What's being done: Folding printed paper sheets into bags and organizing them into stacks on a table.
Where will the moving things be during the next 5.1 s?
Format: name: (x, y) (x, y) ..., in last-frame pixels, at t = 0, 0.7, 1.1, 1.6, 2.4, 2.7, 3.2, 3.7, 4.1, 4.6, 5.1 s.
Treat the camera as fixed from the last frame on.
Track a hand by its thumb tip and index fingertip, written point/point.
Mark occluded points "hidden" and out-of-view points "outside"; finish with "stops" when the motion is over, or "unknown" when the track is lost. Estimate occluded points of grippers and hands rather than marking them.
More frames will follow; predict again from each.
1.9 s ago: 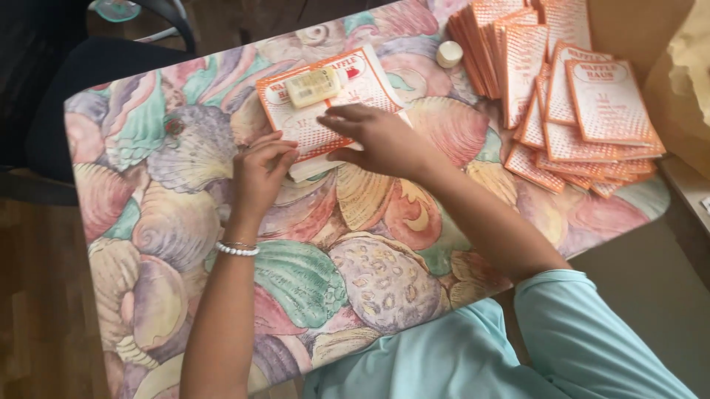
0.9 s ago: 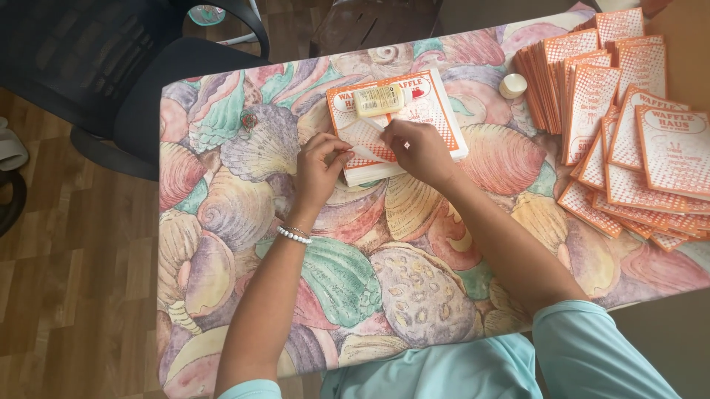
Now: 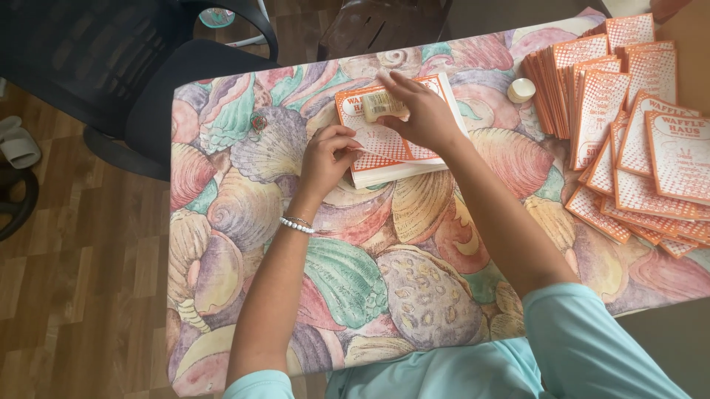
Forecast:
orange and white printed paper sheet: (397, 124) (436, 58) (425, 95) (416, 174) (416, 178) (419, 181) (419, 177) (417, 176) (417, 174) (416, 176) (410, 187)
small glue bottle with red tip: (385, 105) (377, 122) (381, 116) (387, 110) stops
left hand: (359, 150)/(361, 147) (360, 40)/(358, 44) (342, 95)/(339, 102) (348, 164)/(345, 171) (350, 186)/(359, 184) (344, 188)/(355, 185) (353, 189)/(362, 184) (354, 190)/(361, 183) (352, 192)/(357, 183) (356, 187)/(358, 172) (355, 196)/(365, 198)
right hand: (381, 122)/(381, 79) (383, 138)/(370, 115) (467, 159)/(487, 63) (462, 174)/(470, 146) (451, 187)/(464, 167) (453, 183)/(467, 157) (453, 183)/(467, 158) (451, 186)/(465, 167) (453, 183)/(466, 163) (460, 176)/(512, 125) (400, 160)/(405, 157)

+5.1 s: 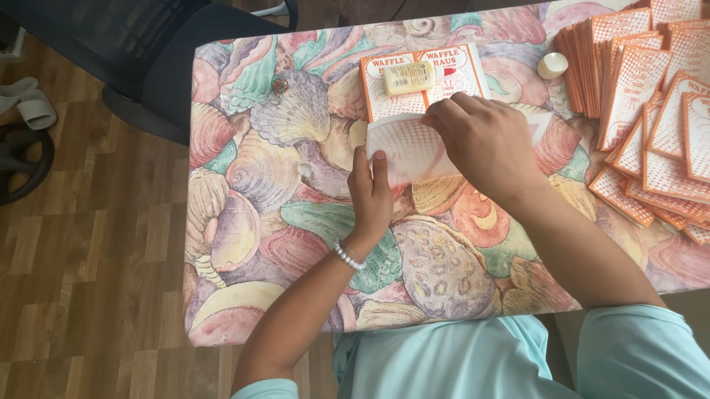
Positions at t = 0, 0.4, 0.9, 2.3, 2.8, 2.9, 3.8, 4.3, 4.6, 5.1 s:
orange and white printed paper sheet: (437, 149) (452, 228) (439, 223) stops
left hand: (380, 156)/(389, 160) (384, 191)/(380, 177) (382, 180)/(387, 173) (384, 175)/(392, 174) (388, 182)/(388, 186) (389, 182)/(386, 187) (382, 183)/(388, 184) (388, 184)/(384, 189) (388, 186)/(384, 189) (389, 191)/(396, 182)
right hand: (430, 119)/(435, 117) (427, 173)/(426, 172) (416, 175)/(414, 172) (424, 177)/(414, 175) (427, 182)/(420, 181) (426, 183)/(417, 180) stops

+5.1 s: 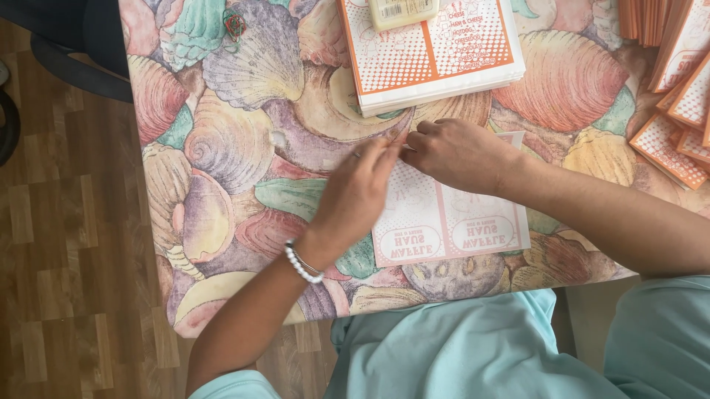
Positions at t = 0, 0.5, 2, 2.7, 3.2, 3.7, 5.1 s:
left hand: (381, 167)/(390, 153) (387, 181)/(399, 147) (404, 177)/(430, 143) (412, 174)/(427, 146) (420, 169)/(446, 139) (422, 169)/(449, 142) (409, 173)/(430, 149)
right hand: (428, 155)/(411, 150) (433, 154)/(429, 152) (468, 155)/(467, 153) (488, 150)/(485, 146) (489, 149)/(479, 145) (504, 144)/(495, 142) (487, 154)/(479, 151)

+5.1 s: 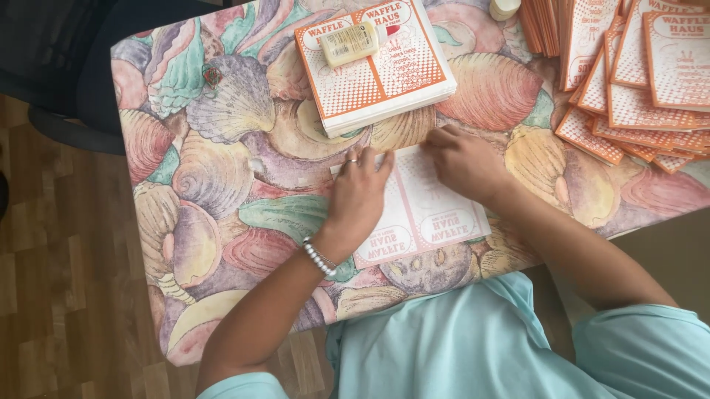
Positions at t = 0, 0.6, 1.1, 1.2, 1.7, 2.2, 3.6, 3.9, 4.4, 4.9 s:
orange and white printed paper sheet: (407, 204) (412, 206) (412, 206) (413, 208) (411, 208) (448, 165) (441, 191) (418, 210) stops
left hand: (371, 179)/(386, 157) (358, 186)/(369, 159) (358, 188)/(374, 160) (358, 188)/(374, 159) (405, 180)/(392, 150) (424, 157)/(410, 146) (376, 169)/(375, 160) (367, 177)/(362, 162) (372, 185)/(358, 157) (374, 187)/(355, 155)
right hand: (437, 156)/(430, 155) (392, 170)/(389, 169) (409, 165)/(402, 167) (392, 169)/(387, 171) (447, 149)/(450, 151) (525, 85)/(487, 79) (383, 104)/(377, 97) (370, 147)/(364, 142) stops

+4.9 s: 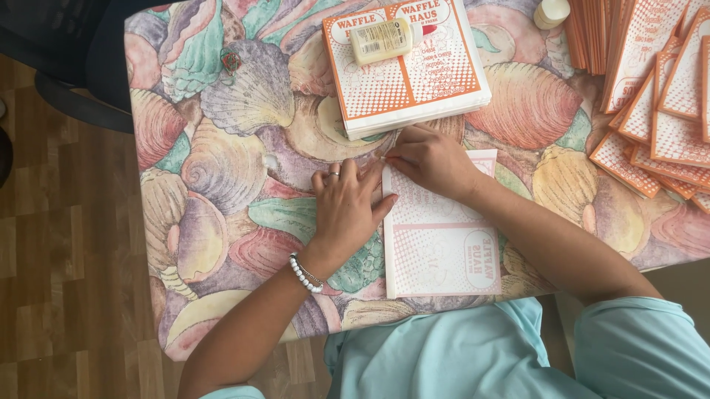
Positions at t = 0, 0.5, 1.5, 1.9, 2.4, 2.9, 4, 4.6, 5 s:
left hand: (395, 200)/(378, 165) (397, 199)/(380, 166) (397, 197)/(380, 165) (397, 198)/(383, 165) (396, 200)/(381, 164) (395, 198)/(407, 164) (400, 199)/(414, 162) (409, 193)/(423, 168) (410, 193)/(434, 162)
right hand: (391, 161)/(389, 157) (410, 172)/(412, 174) (402, 179)/(405, 178) (403, 177)/(404, 175) (405, 176)/(403, 171) (456, 167)/(452, 172) (478, 170)/(458, 165) (482, 174)/(456, 165) (481, 171)/(465, 165)

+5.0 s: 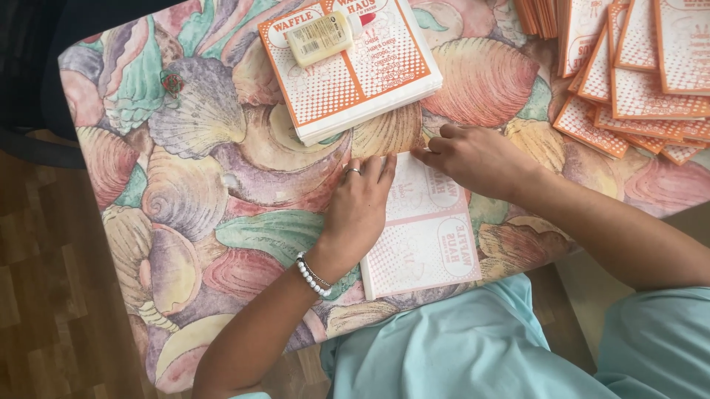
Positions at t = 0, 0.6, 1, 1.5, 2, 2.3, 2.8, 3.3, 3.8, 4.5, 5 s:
orange and white printed paper sheet: (415, 219) (415, 220) (414, 219) (416, 220) (412, 220) (413, 220) (410, 217) (403, 148) (405, 143) (385, 171) (396, 179)
left hand: (371, 191)/(390, 156) (373, 188)/(397, 157) (375, 187)/(398, 157) (375, 189)/(395, 159) (369, 183)/(384, 163) (379, 183)/(376, 159) (377, 176)/(376, 162) (345, 152)/(340, 138) (344, 160)/(343, 148) (334, 151)/(328, 147) (355, 185)/(322, 141)
right hand: (439, 158)/(423, 154) (442, 156)/(431, 156) (445, 155)/(442, 156) (431, 163)/(421, 161) (416, 168)/(414, 169) (443, 161)/(442, 166) (433, 141)/(426, 130) (419, 140)/(429, 115) (426, 145)/(430, 120) (450, 167)/(421, 90) (379, 173)/(371, 112)

